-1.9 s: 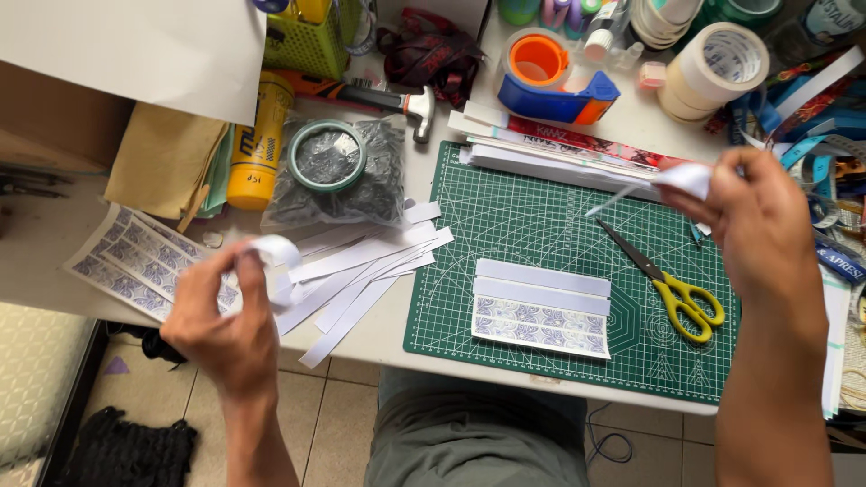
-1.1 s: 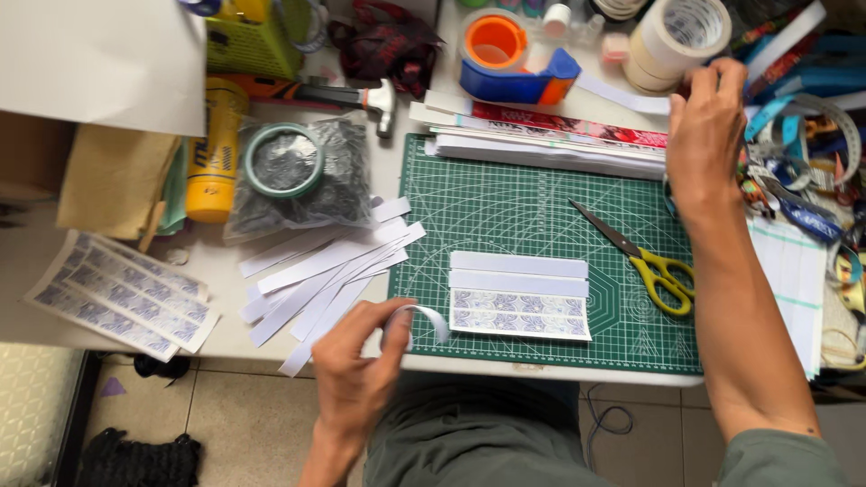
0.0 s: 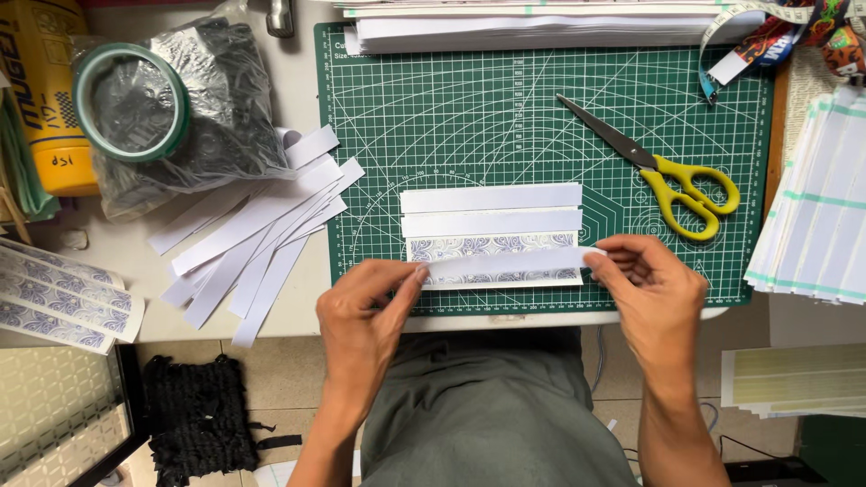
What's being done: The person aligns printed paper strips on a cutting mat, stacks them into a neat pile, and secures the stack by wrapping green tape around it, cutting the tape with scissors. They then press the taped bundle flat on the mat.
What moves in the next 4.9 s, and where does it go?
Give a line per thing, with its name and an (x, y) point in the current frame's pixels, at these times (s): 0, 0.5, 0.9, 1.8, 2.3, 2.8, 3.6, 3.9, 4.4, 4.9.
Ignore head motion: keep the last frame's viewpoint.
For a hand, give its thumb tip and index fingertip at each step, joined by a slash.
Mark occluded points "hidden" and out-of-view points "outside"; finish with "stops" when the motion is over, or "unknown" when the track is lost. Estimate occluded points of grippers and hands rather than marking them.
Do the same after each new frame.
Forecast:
white ribbon strip: (506, 264) (492, 250) stops
left hand: (419, 272)/(419, 261) (413, 261)/(405, 260) (416, 258)/(405, 259) (409, 255)/(403, 253) (413, 256)/(403, 263) (414, 257)/(403, 263) (410, 257)/(398, 252) (412, 257)/(405, 251) (415, 280)/(431, 253) (464, 308)/(466, 247)
right hand: (590, 255)/(597, 239) (566, 250)/(590, 225) (568, 252)/(599, 223) (576, 247)/(601, 228) (578, 248)/(604, 231) (578, 248)/(603, 231) (576, 249)/(605, 222) (577, 249)/(606, 219) (572, 259)/(561, 243) (555, 293)/(549, 251)

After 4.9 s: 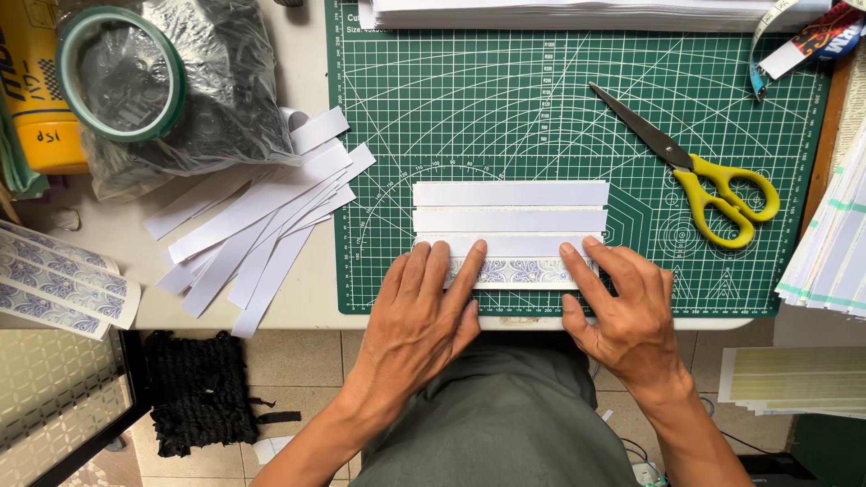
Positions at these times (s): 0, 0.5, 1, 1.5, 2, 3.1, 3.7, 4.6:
white ribbon strip: (260, 202) (260, 202) (260, 202) (260, 202) (260, 202) (260, 202) (260, 202) (307, 179)
left hand: (472, 305)/(478, 243) (523, 344)/(477, 251) (521, 344)/(494, 256) (520, 344)/(494, 257) (470, 349)/(437, 257) (408, 265)/(400, 236) (289, 229)/(273, 214) (274, 192)/(265, 186)
right hand: (567, 293)/(564, 250) (564, 294)/(564, 255) (560, 295)/(561, 257) (559, 296)/(561, 259) (561, 298)/(570, 255) (634, 255)/(636, 242) (650, 249)/(647, 233) (642, 247)/(646, 231)

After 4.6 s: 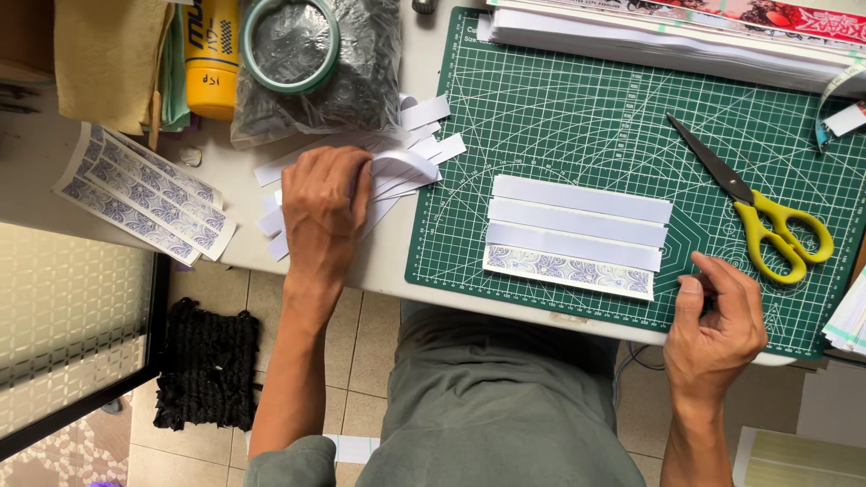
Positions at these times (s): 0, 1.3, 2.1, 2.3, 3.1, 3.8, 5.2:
white ribbon strip: (399, 160) (568, 331) (567, 270) (564, 275) (563, 287) stops
left hand: (367, 167)/(362, 159) (514, 320)/(507, 316) (489, 277)/(489, 256) (526, 317)/(523, 271) (537, 343)/(529, 292) stops
right hand: (690, 276)/(695, 262) (662, 355)/(653, 337) (643, 310)/(654, 298) (641, 312)/(648, 300) (636, 296)/(659, 284) (627, 319)/(634, 305) (634, 316)/(637, 302)

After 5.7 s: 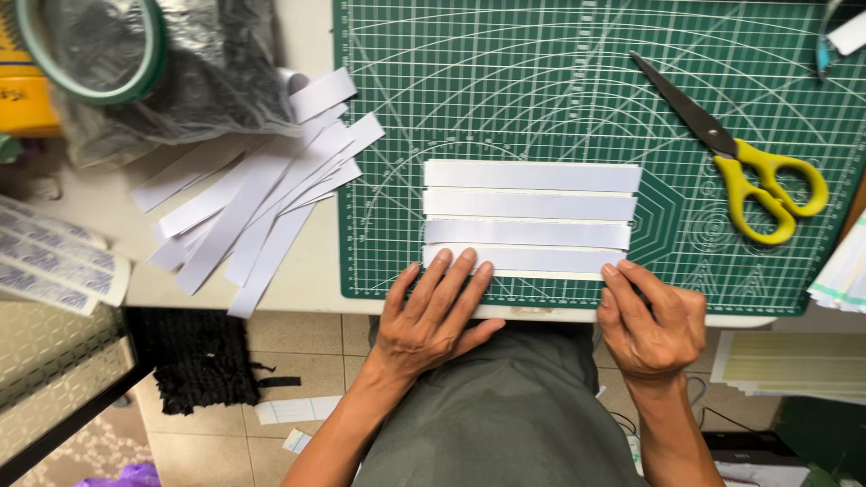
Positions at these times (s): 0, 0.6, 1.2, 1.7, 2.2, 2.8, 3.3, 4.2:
white ribbon strip: (524, 258) (524, 259) (524, 259) (523, 260) (524, 258) (525, 259) (525, 259) (517, 279)
left hand: (504, 319)/(487, 266) (504, 321)/(487, 268) (504, 322)/(487, 267) (503, 321)/(486, 265) (504, 318)/(486, 264) (499, 328)/(472, 266) (424, 310)/(413, 239) (375, 219)/(366, 209)
right hand: (603, 281)/(608, 267) (600, 283)/(607, 267) (599, 284)/(606, 268) (605, 282)/(610, 267) (552, 290)/(566, 268) (545, 283)/(555, 262) (544, 282)/(558, 258) (618, 291)/(628, 257)

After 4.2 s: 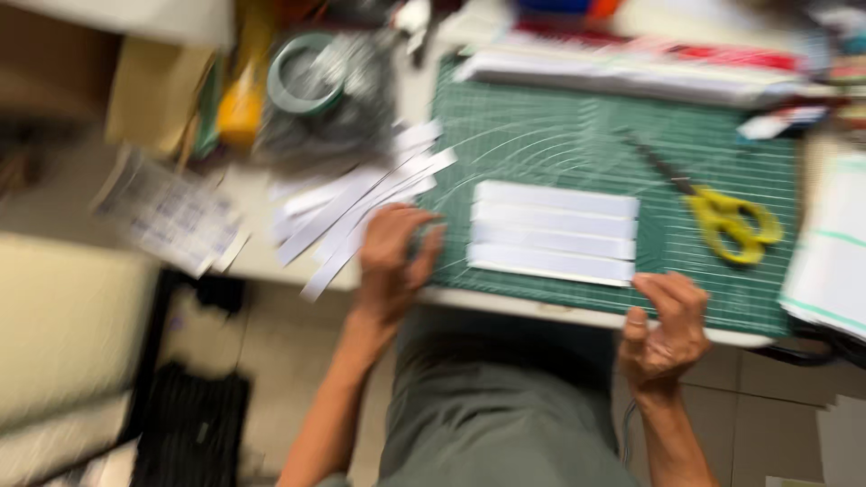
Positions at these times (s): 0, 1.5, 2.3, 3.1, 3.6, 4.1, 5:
green tape roll: (307, 73) (569, 227) (539, 235) (507, 246) (502, 251) (504, 256) (493, 376)
left hand: (436, 230)/(430, 222) (544, 321)/(578, 320) (547, 329)/(564, 328) (506, 308)/(537, 307) (504, 309)/(531, 308) (497, 312)/(528, 316) (501, 408)/(510, 413)
right hand: (630, 303)/(637, 281) (734, 323)/(687, 256) (622, 306)/(600, 266) (586, 322)/(589, 294) (580, 332)/(592, 302) (589, 335)/(591, 320) (551, 212)/(545, 215)

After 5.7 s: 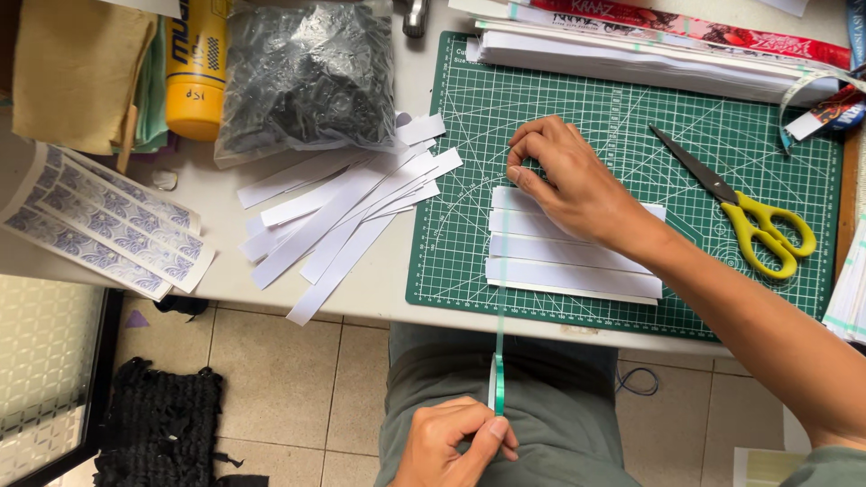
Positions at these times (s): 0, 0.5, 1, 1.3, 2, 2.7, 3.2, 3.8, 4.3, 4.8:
right hand: (510, 175)/(518, 170) (506, 176)/(516, 170) (504, 178)/(515, 172) (502, 179)/(513, 175) (503, 183)/(515, 176) (513, 186)/(512, 172) (532, 220)/(508, 200) (534, 255)/(505, 222) (544, 273)/(503, 228) (540, 277)/(502, 244)

